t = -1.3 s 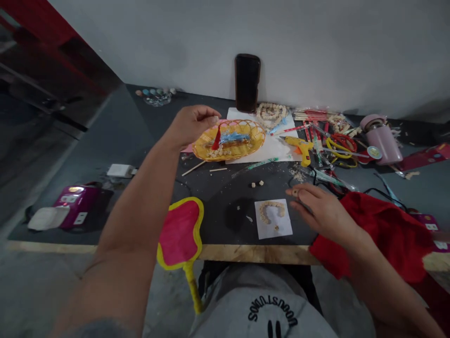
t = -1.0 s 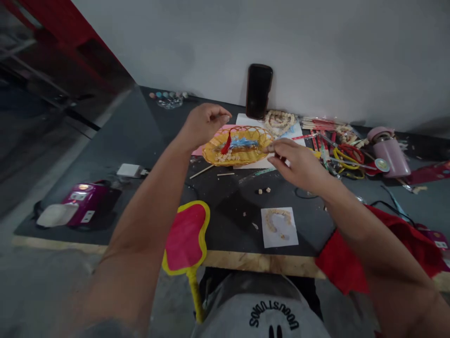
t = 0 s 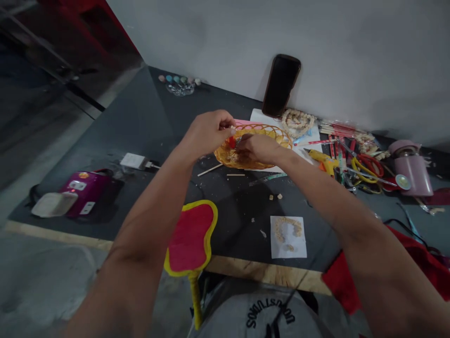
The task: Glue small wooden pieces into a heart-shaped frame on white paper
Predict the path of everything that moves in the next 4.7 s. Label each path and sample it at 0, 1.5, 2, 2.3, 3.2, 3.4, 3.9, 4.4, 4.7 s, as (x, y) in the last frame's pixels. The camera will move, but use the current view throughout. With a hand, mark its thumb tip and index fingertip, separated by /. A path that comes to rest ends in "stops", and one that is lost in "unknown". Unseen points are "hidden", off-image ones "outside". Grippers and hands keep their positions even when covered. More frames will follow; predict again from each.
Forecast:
small wooden piece: hidden hidden (338, 233) (322, 243) (306, 243) (304, 242) (302, 239) stops
right hand: (245, 152)/(237, 153) (358, 211)/(354, 201) (340, 240)/(333, 226) (324, 248)/(321, 241) (306, 247)/(305, 247) (305, 246)/(303, 245) (303, 242)/(301, 241) stops

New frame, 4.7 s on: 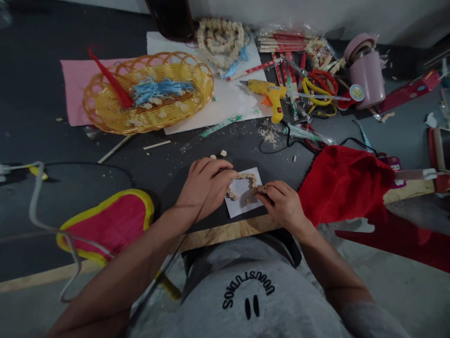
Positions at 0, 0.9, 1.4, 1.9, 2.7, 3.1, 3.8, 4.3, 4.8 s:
yellow hot glue gun: (270, 93) (270, 93) (270, 93) (270, 93) (270, 93) (270, 93) (267, 93) (281, 71) (296, 138)
small wooden piece: (256, 192) (254, 192) (256, 191) (254, 193) (254, 189) (247, 184) (241, 168) (225, 156) (230, 148)
left hand: (229, 178)/(237, 176) (220, 182)/(227, 169) (224, 185)/(231, 174) (228, 189)/(236, 180) (248, 193)/(251, 186) (245, 187)/(244, 183) (247, 172)/(238, 166) (230, 159)/(225, 153) (235, 149)/(229, 144)
right hand: (257, 194)/(258, 196) (257, 193)/(260, 194) (261, 193)/(261, 196) (258, 194)/(260, 194) (259, 193)/(262, 195) (290, 168)/(284, 166) (278, 102)/(285, 106) (280, 96)/(281, 91) (303, 158)/(285, 161)

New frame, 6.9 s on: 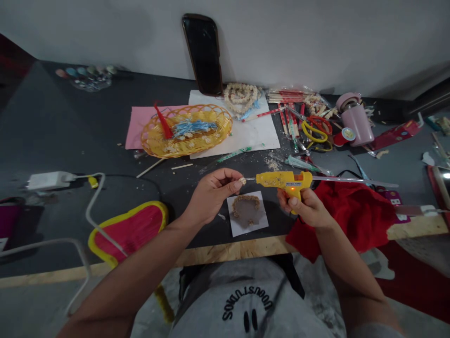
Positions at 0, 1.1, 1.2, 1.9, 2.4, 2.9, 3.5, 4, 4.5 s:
yellow hot glue gun: (286, 182) (283, 138) (278, 129) stops
small wooden piece: (243, 181) (237, 182) (235, 185) (239, 187) (255, 188) (259, 192) (262, 215) (258, 213) (257, 213)
left hand: (246, 183)/(242, 178) (240, 186)/(236, 181) (238, 187)/(235, 182) (243, 192)/(238, 187) (255, 193)/(250, 188) (253, 197)/(254, 194) (255, 200)/(261, 199) stops
right hand: (291, 200)/(285, 206) (285, 136)/(285, 150) (278, 125)/(281, 139) (276, 159)/(276, 159) (256, 200)/(258, 193) (259, 197)/(260, 193) (264, 218)/(264, 220) (259, 216)/(262, 217) (256, 216)/(262, 217)

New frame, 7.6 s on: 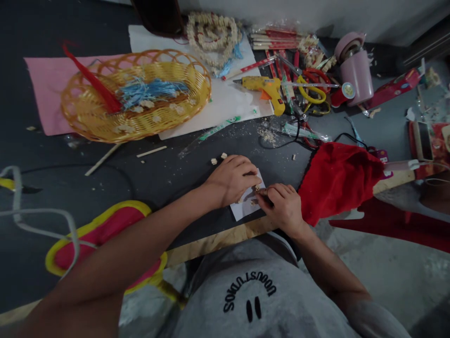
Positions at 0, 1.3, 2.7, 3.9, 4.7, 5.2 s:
small wooden piece: (214, 161) (214, 161) (213, 161) (235, 142) hidden hidden
left hand: (250, 182)/(259, 183) (249, 182)/(259, 184) (215, 164)/(218, 152) (237, 157)/(221, 118) (105, 127)/(116, 130) (103, 91)/(115, 102)
right hand: (258, 193)/(263, 197) (259, 193)/(263, 198) (292, 182)/(283, 186) (245, 147)/(234, 145) (233, 104)/(228, 103) (187, 87)/(179, 92)

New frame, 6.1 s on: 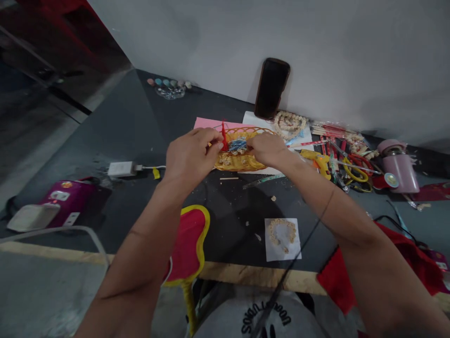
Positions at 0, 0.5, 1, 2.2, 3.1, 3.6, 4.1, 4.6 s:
yellow hot glue gun: (318, 160) (318, 160) (318, 160) (318, 160) (318, 160) (318, 160) (324, 159) (376, 201)
small wooden piece: hidden hidden (281, 141) (260, 197) (281, 243) (277, 240) (271, 242) (279, 227)
left hand: (218, 146)/(222, 143) (228, 184)/(229, 182) (255, 189)/(258, 178) (264, 202)/(259, 194) (278, 250)/(280, 245) (277, 245)/(275, 240) (270, 247)/(272, 242) (279, 231)/(278, 227)
right hand: (256, 151)/(250, 151) (256, 157)/(255, 155) (280, 140)/(279, 135) (403, 220)/(406, 242) (358, 219)/(354, 215) (340, 170)/(341, 174) (319, 164)/(326, 164) (360, 219)/(362, 203)

